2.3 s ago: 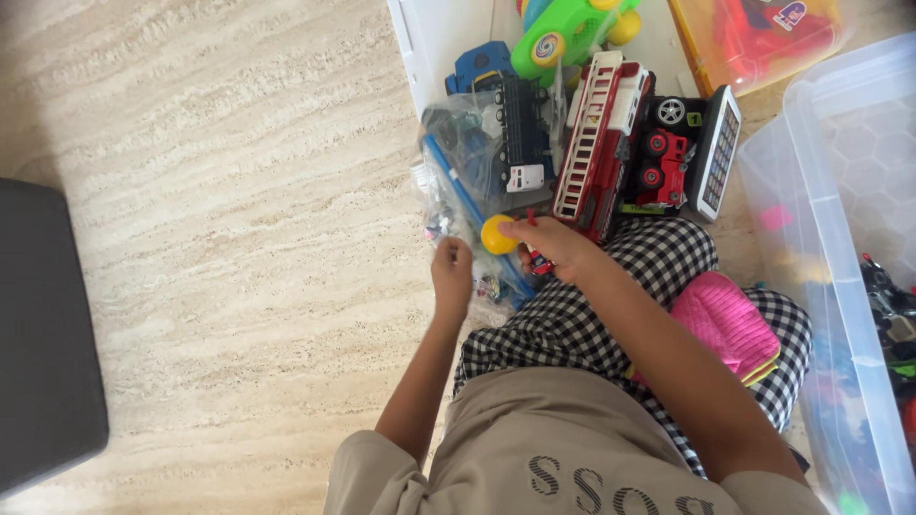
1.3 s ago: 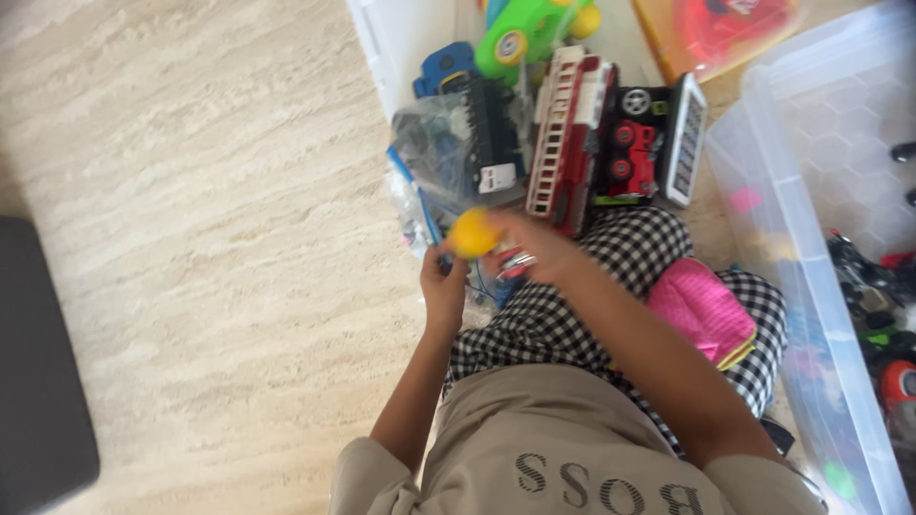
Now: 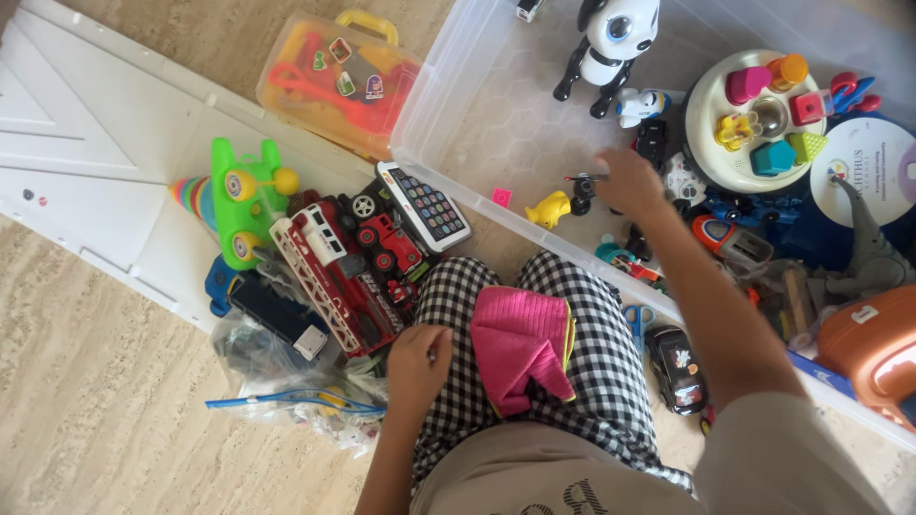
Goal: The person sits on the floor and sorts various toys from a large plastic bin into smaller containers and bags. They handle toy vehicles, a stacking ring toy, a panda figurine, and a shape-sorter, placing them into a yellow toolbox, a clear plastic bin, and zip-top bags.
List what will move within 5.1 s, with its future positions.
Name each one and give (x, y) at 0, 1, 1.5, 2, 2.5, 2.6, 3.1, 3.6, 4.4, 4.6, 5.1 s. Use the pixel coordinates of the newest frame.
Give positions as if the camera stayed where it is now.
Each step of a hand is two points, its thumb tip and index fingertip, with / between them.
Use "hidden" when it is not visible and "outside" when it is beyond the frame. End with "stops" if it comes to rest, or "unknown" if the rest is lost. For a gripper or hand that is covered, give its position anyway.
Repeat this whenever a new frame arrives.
pink cloth: (522, 346) (522, 346) (476, 313) (460, 327) (550, 283) (604, 244) (583, 231) (580, 273) (480, 357) stops
dark grey big-wheeled toy car: (584, 193) (463, 307) (422, 285) (435, 288) (371, 264) (356, 254) (348, 245) (369, 247) (405, 250) (416, 251) (403, 254)
yellow animal-head topper: (548, 210) (548, 210) (548, 210) (548, 210) (548, 210) (548, 210) (527, 221) (521, 220) (421, 271) (447, 265) (451, 301)
left hand: (448, 332)/(445, 332) (497, 329)/(483, 296) (408, 297)/(435, 281) (437, 300)/(452, 288) (369, 250)/(348, 243) (359, 240)/(330, 230) (350, 231)/(347, 209) (467, 268)/(441, 228) (443, 287)/(405, 256) (418, 271)/(406, 245) (213, 193)/(225, 227)
right hand: (595, 178)/(595, 155) (530, 311)/(531, 265) (485, 341)/(482, 316) (453, 356)/(458, 329) (574, 254)/(578, 242) (627, 202)/(621, 216) (544, 233)/(527, 210) (555, 247)/(530, 215) (456, 295)/(444, 274) (448, 262)/(448, 249) (445, 308)/(447, 293)

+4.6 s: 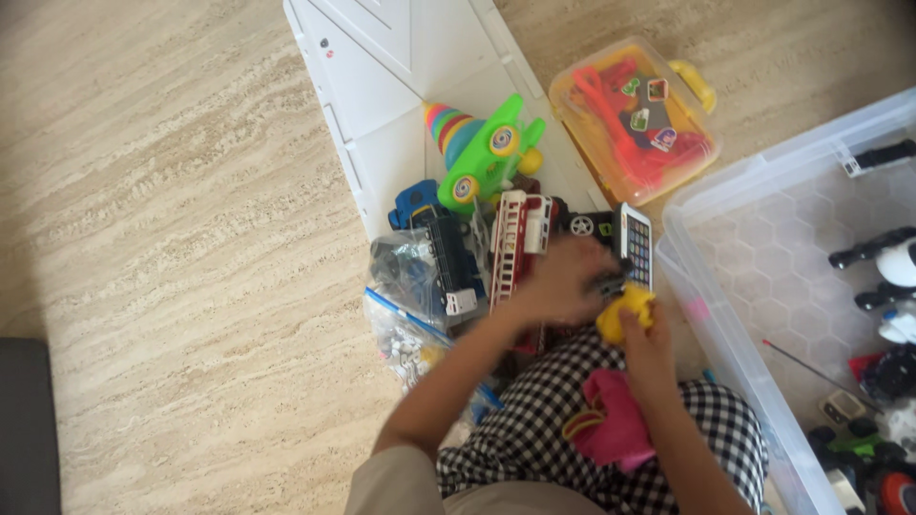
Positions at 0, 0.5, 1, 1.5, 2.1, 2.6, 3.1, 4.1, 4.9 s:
yellow animal-head topper: (625, 313) (593, 343) (591, 341) (743, 275) outside outside outside outside (740, 348)
rainbow ring stacker with green base: (475, 147) (466, 144) (476, 137) (541, 68) (651, 427) (641, 461) outside (653, 502) (656, 466)
left hand: (599, 300)/(605, 273) (450, 123)/(429, 152) (459, 115)/(469, 131) (518, 117)/(485, 63) (604, 432)/(608, 351) (602, 450)/(620, 365) (724, 505)/(720, 419) (739, 503)/(745, 419) (688, 424)/(674, 321)
right hand: (625, 311)/(626, 300) (580, 344)/(587, 332) (580, 347)/(585, 331) (747, 289)/(783, 247) outside (867, 500)/outside (772, 487)/(861, 479) (857, 442)/(859, 455) (897, 487)/outside

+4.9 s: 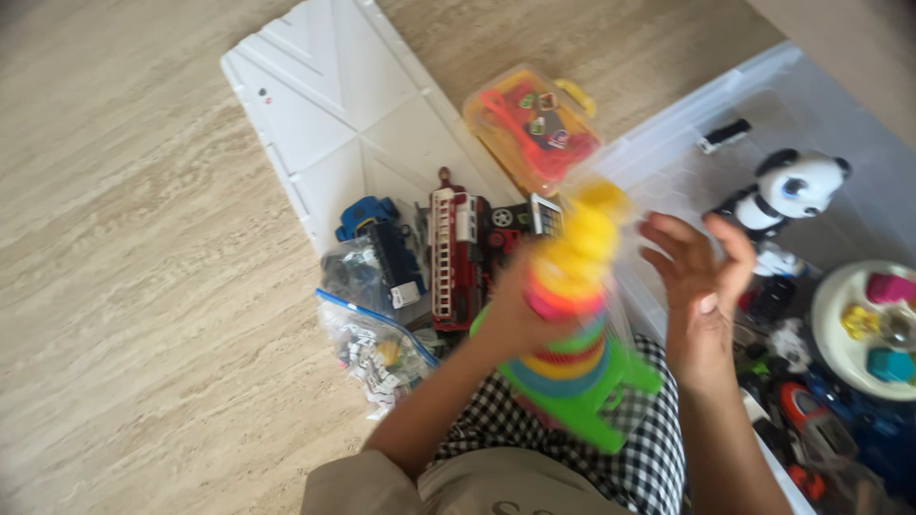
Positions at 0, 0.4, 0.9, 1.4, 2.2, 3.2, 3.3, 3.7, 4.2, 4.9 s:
pink cloth: (551, 379) (551, 379) (551, 379) (551, 379) (551, 379) (581, 328) (592, 333) (559, 350) (556, 372) (567, 352)
yellow animal-head topper: (591, 225) (363, 45) (365, 89) (343, 77) (343, 68) stops
rainbow ring stacker with green base: (565, 348) (395, 115) (391, 159) (382, 149) (385, 135) stops
black and white panda figure: (784, 192) (784, 192) (784, 192) (770, 186) (629, 228) (552, 283) (545, 281) (481, 169) (463, 139) (463, 163)
left hand: (589, 319)/(565, 245) (406, 86)/(353, 68) (396, 124)/(348, 120) (390, 127)/(332, 121) (617, 274)/(580, 204) (557, 329)/(513, 267) (534, 306)/(504, 265) (473, 202)/(439, 177) (475, 154)/(433, 146) (467, 169)/(434, 167)
right hand: (701, 291)/(714, 227) (609, 281)/(620, 256) (599, 296)/(596, 286) (738, 211)/(843, 177) (594, 319)/(681, 269) (561, 356)/(589, 336) (553, 362)/(592, 332) (557, 376)/(579, 342) (572, 384)/(582, 347) (602, 370)/(597, 339)

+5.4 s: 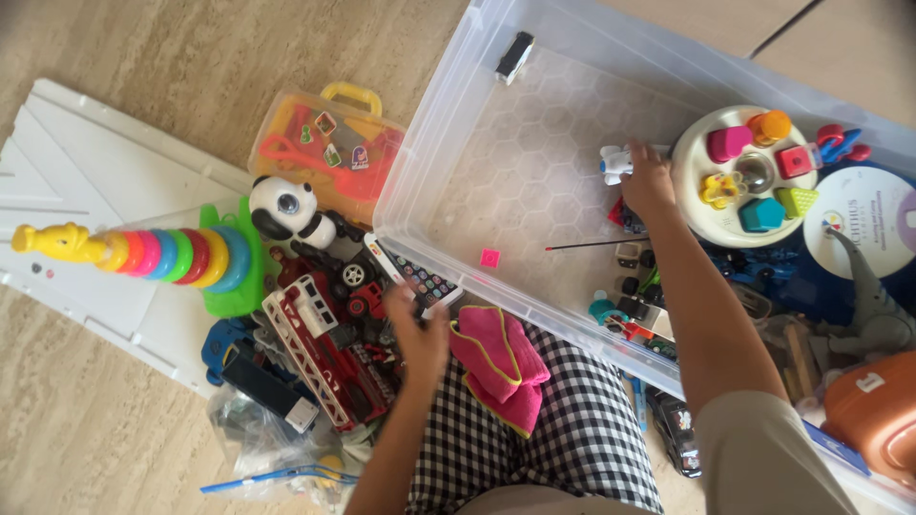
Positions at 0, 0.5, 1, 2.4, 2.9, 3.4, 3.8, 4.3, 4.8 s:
pink cloth: (497, 365) (506, 377) (483, 379) (495, 329) (514, 407) (506, 395) stops
white and blue toy plane: (620, 163) (573, 196) (499, 356) (535, 341) (540, 320) (488, 307) (486, 277) (464, 280) (414, 317)
dark blue toy car: (646, 214) (646, 214) (646, 214) (519, 287) (513, 282) (492, 267) (462, 240) (448, 245) (376, 289)
yellow toy bus with black underside: (514, 56) (514, 56) (514, 56) (514, 56) (514, 56) (514, 56) (514, 56) (519, 70) (466, 310)
left hand: (441, 304)/(410, 285) (481, 356)/(482, 354) (484, 331)/(491, 318) (486, 360)/(513, 332) (509, 414)/(520, 372) (487, 312)/(483, 274) (490, 288)/(472, 250) (472, 295)/(466, 254) (418, 304)/(401, 276)
right hand: (623, 175)/(631, 140) (572, 207)/(583, 173) (500, 380)/(484, 331) (529, 372)/(530, 288) (538, 350)/(521, 300) (494, 351)/(498, 272) (530, 120)/(531, 89) (531, 99)/(540, 76) (504, 277)/(485, 260)

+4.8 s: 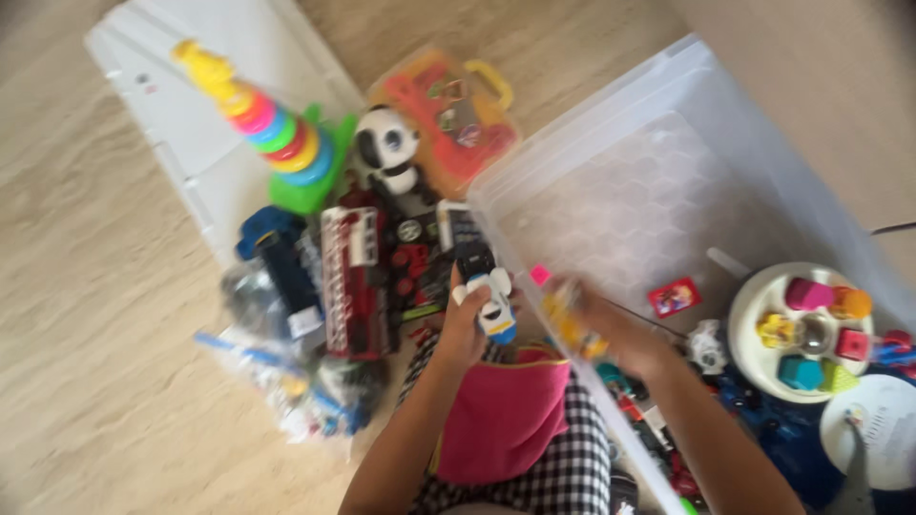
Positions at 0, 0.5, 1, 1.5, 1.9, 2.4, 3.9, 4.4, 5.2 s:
yellow ball: (293, 386) (293, 386) (293, 386) (328, 366) (305, 362) (289, 359) hidden (278, 387) (278, 387)
zip bag with blue seal: (286, 389) (286, 389) (286, 389) (312, 377) (289, 370) (257, 373) (254, 401) stops
white and blue toy plane: (490, 303) (460, 351) (472, 391) (469, 398) (484, 387) (497, 387) (357, 467) (337, 415) hidden
dark blue toy car: (474, 260) (422, 328) (430, 364) (427, 382) (446, 369) (463, 366) (286, 478) hidden hidden
yellow toy bus with black underside: (572, 320) (522, 388) (486, 391) (478, 401) (494, 387) (507, 386) (348, 458) hidden hidden
clear zip bag of toy cars: (351, 389) (351, 389) (351, 389) (351, 389) (351, 389) (351, 389) (344, 423) (339, 420) (377, 393)
left hand: (488, 295)/(480, 264) (462, 344)/(431, 298) (457, 376)/(428, 335) (333, 390)/(326, 360) (281, 382)/(288, 367) (267, 388)/(249, 374) (314, 406)/(333, 394) (287, 417)/(294, 404) (392, 417)/(388, 392)
right hand: (571, 315)/(556, 291) (521, 378)/(513, 370) (523, 356)/(484, 354) (523, 357)/(476, 371) (544, 358)/(491, 366) (559, 357)/(504, 363) (377, 415)/(347, 436) (345, 436)/(367, 426) (678, 359)/(705, 347)

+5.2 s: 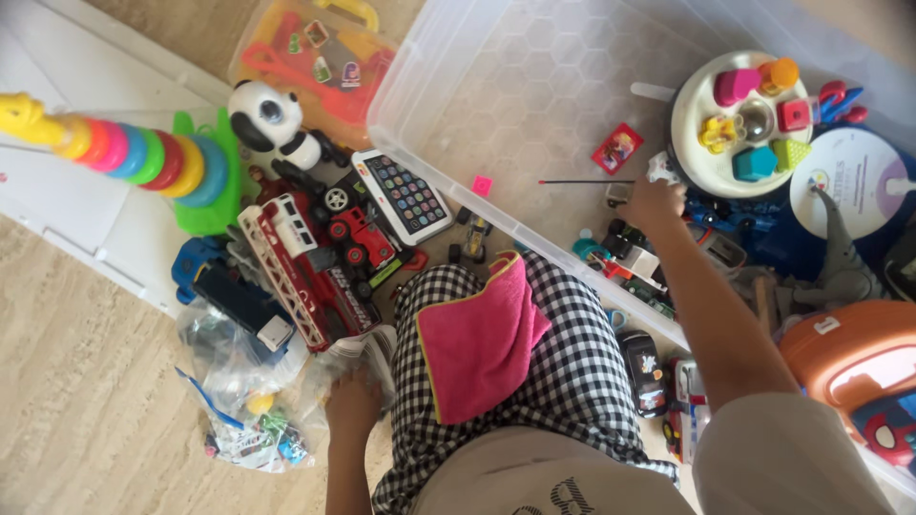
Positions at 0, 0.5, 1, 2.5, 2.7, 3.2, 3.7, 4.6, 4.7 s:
pink cloth: (479, 339) (486, 342) (472, 353) (463, 361) (476, 353) (472, 385) stops
clear zip bag of toy cars: (351, 369) (339, 392) stops
green and black toy truck: (637, 215) (612, 214) (471, 332) hidden hidden hidden hidden hidden hidden
white toy vehicle with orange rider: (634, 260) (634, 260) (634, 260) (612, 273) (608, 265) (652, 249) (619, 265) (530, 313) (529, 314)
left hand: (377, 383)/(364, 363) (479, 332)/(475, 300) (450, 417)/(433, 355) (449, 413)/(455, 395) (488, 390)/(495, 374) (540, 350)/(549, 338) (557, 243)/(564, 239) (457, 310)/(474, 306) (456, 322)/(472, 314)
right hand: (615, 204)/(635, 181) (640, 206)/(630, 184) (461, 328)/(453, 304) (605, 278)/(605, 242) (599, 286)/(608, 242) (641, 250)/(636, 215) (608, 274)/(604, 231) (560, 274)/(510, 268) (555, 273)/(500, 272)

